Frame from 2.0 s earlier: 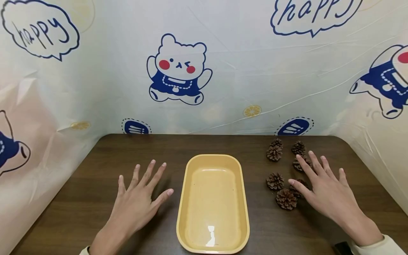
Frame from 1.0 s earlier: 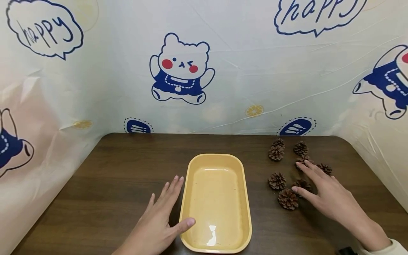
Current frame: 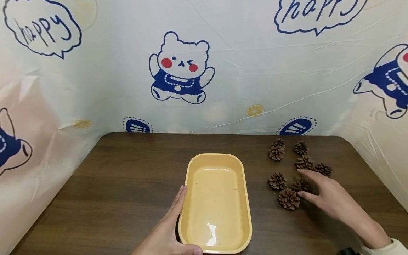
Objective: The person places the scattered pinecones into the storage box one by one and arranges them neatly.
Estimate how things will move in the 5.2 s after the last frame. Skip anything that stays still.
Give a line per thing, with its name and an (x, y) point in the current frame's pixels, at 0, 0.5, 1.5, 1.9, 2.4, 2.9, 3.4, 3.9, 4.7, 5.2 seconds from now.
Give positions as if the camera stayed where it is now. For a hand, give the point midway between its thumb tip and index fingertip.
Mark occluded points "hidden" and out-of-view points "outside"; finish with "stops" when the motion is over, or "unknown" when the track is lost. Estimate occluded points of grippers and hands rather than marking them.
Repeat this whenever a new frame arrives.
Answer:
brown pinecone: (302, 187) (302, 187) (301, 187) (302, 182) (297, 177) (282, 173) (263, 170) (246, 169) (221, 168) (210, 169)
right hand: (293, 182) (295, 184) (297, 183) (296, 180) (290, 176) (274, 172) (256, 167) (240, 168) (216, 167) (205, 167)

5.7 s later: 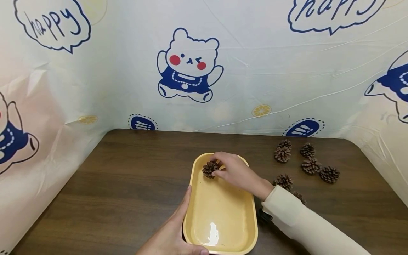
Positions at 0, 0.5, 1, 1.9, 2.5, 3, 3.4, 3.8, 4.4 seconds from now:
right hand: (205, 168) (201, 170) (199, 171) (199, 170) (199, 169) (200, 169) (202, 169) (206, 165) (227, 164)

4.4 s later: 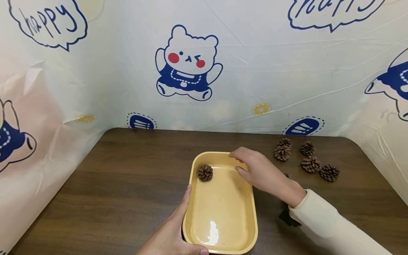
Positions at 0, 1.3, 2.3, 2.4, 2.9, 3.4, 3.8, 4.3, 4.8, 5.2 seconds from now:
brown pinecone: (286, 177) (286, 177) (286, 177) (286, 177) (283, 181) (283, 181) (282, 180) (280, 179) (276, 175) (270, 172)
right hand: (227, 163) (267, 169) (275, 178) (275, 179) (278, 180) (278, 179) (277, 179) (274, 177) (270, 174) (264, 171)

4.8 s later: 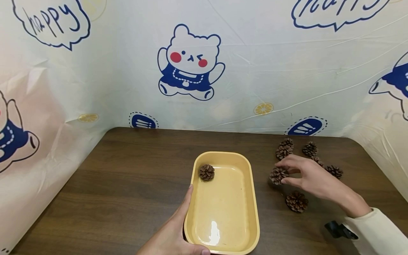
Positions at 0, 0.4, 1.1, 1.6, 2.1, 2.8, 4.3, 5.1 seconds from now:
brown pinecone: (279, 176) (273, 173) (254, 168) (239, 169) (229, 169) (223, 168) stops
right hand: (272, 174) (266, 171) (249, 167) (233, 167) (223, 168) (216, 168) stops

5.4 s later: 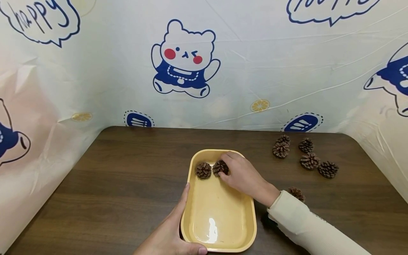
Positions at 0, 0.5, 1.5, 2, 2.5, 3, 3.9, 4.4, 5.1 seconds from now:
right hand: (213, 168) (214, 167) (215, 167) (215, 167) (215, 167) (220, 167) (244, 169) (260, 171) (274, 176)

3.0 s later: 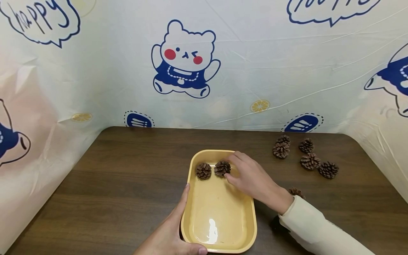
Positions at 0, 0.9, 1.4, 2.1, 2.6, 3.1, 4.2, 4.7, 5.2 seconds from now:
right hand: (220, 168) (244, 169) (260, 172) (274, 176) (281, 182) (283, 192) (284, 197) stops

